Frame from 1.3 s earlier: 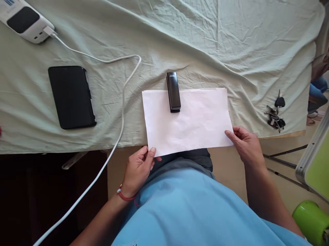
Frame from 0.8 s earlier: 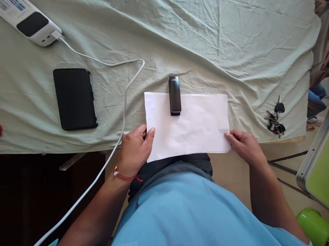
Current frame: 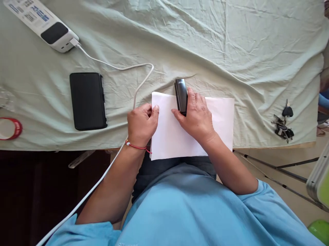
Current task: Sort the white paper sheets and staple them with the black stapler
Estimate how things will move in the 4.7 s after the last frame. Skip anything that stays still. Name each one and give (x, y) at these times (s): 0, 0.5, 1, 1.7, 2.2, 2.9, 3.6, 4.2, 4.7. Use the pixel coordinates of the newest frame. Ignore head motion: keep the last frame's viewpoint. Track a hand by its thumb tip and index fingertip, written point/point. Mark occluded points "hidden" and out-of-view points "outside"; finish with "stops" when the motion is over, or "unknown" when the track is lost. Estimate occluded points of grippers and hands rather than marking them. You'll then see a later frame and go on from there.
stack of white paper sheets: (192, 127) (195, 127) (191, 126) (208, 80) (192, 112) (201, 105) stops
black stapler: (181, 96) (235, 85) (230, 79) stops
left hand: (158, 106)/(154, 118) (160, 110)/(158, 119) (158, 108)/(148, 122) (165, 90)/(160, 95) (167, 85)/(162, 105) (168, 98)/(156, 118) (167, 100)/(162, 111) (167, 126)/(166, 123) (166, 129)/(165, 124)
right hand: (174, 107)/(183, 87) (233, 91)/(240, 82) (216, 100)/(215, 101) (239, 99)/(236, 102) (234, 112)/(233, 110) (235, 111)/(232, 115) (231, 116)/(231, 115) (229, 115)/(231, 113) (228, 116)/(230, 113)

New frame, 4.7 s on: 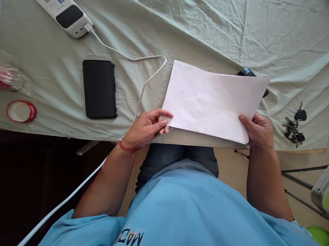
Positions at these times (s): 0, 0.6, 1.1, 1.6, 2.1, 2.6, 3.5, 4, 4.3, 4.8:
stack of white paper sheets: (213, 103) (210, 102) (212, 122) (209, 122) (210, 123) (209, 123) (210, 123) (209, 128) (209, 129) (206, 131)
left hand: (175, 123)/(173, 118) (174, 111)/(170, 112) (181, 105)/(171, 113) (175, 109)/(171, 118) (176, 111)/(174, 119) (177, 110)/(174, 119) (177, 111)/(174, 120) (177, 102)/(172, 116) (177, 105)/(169, 118) (177, 110)/(169, 122)
right hand: (237, 115)/(240, 112) (239, 112)/(239, 111) (246, 127)/(243, 126) (255, 106)/(250, 102) (191, 92)/(184, 91) (194, 95)/(186, 93) (193, 92)/(189, 93) (195, 96)/(190, 100) (203, 98)/(197, 100) (235, 108)/(231, 100)

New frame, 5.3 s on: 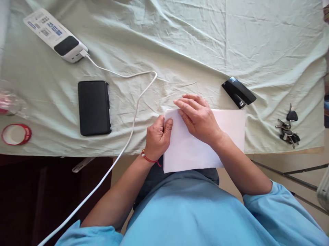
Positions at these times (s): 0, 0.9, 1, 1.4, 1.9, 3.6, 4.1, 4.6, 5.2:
stack of white paper sheets: (205, 139) (206, 131) (206, 130) (188, 126) (191, 123) (201, 112) (202, 125) (202, 126) (202, 129)
right hand: (180, 111)/(169, 104) (181, 92)/(177, 99) (181, 90)/(178, 97) (210, 116)/(207, 106) (232, 126)/(229, 124) (238, 112)/(236, 115) (231, 121)/(233, 125) (248, 113)/(246, 112) (232, 84)/(233, 81)

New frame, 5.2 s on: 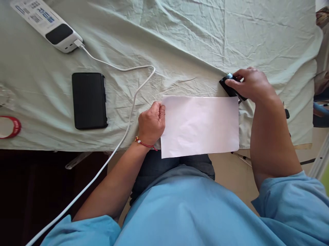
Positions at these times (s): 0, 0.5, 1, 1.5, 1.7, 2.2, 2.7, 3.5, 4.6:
stack of white paper sheets: (200, 126) (202, 130) (204, 131) (204, 132) (204, 132) (203, 133) (191, 138) (195, 120) (195, 117)
black stapler: (233, 87) (209, 72) (185, 81) (183, 83) (182, 89) (184, 86) (195, 72) stops
left hand: (163, 107)/(162, 114) (169, 106)/(165, 114) (173, 105)/(170, 113) (172, 105)/(170, 112) (172, 105)/(170, 112) (171, 107)/(169, 115) (153, 118)/(151, 128) (164, 118)/(160, 122) (165, 135)/(155, 141)
right hand: (229, 82)/(231, 79) (202, 57)/(211, 63) (181, 65)/(189, 71) (174, 60)/(182, 63) (169, 61)/(173, 55) (179, 66)/(174, 55) (241, 102)/(239, 97) (229, 115)/(230, 116) (233, 114)/(232, 122)

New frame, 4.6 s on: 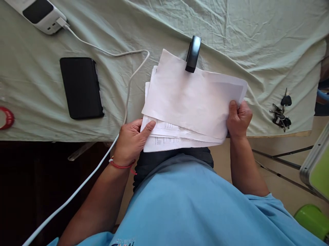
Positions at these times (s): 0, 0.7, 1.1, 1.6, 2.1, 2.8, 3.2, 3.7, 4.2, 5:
stack of white paper sheets: (193, 105) (191, 107) (191, 107) (191, 110) (195, 110) (200, 111) (201, 111) (200, 111) (201, 111) (198, 117)
left hand: (162, 123)/(153, 130) (158, 127)/(149, 137) (158, 132)/(149, 137) (156, 132)/(150, 129) (157, 121)/(155, 119) (160, 114)/(154, 120) (158, 112)/(153, 121) (155, 111)/(151, 116) (159, 116)/(157, 124) (152, 140)/(155, 139)

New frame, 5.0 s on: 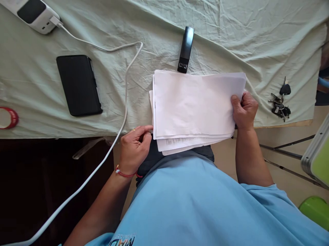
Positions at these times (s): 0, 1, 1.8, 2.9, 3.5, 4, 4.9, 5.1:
stack of white paper sheets: (196, 109) (197, 112) (198, 103) hidden (193, 63) (191, 101) stops
left hand: (150, 133)/(153, 133) (160, 138)/(156, 146) (164, 120)/(161, 132) unknown
right hand: (234, 95)/(237, 103) (230, 96)/(234, 102) (227, 109)/(232, 102) unknown

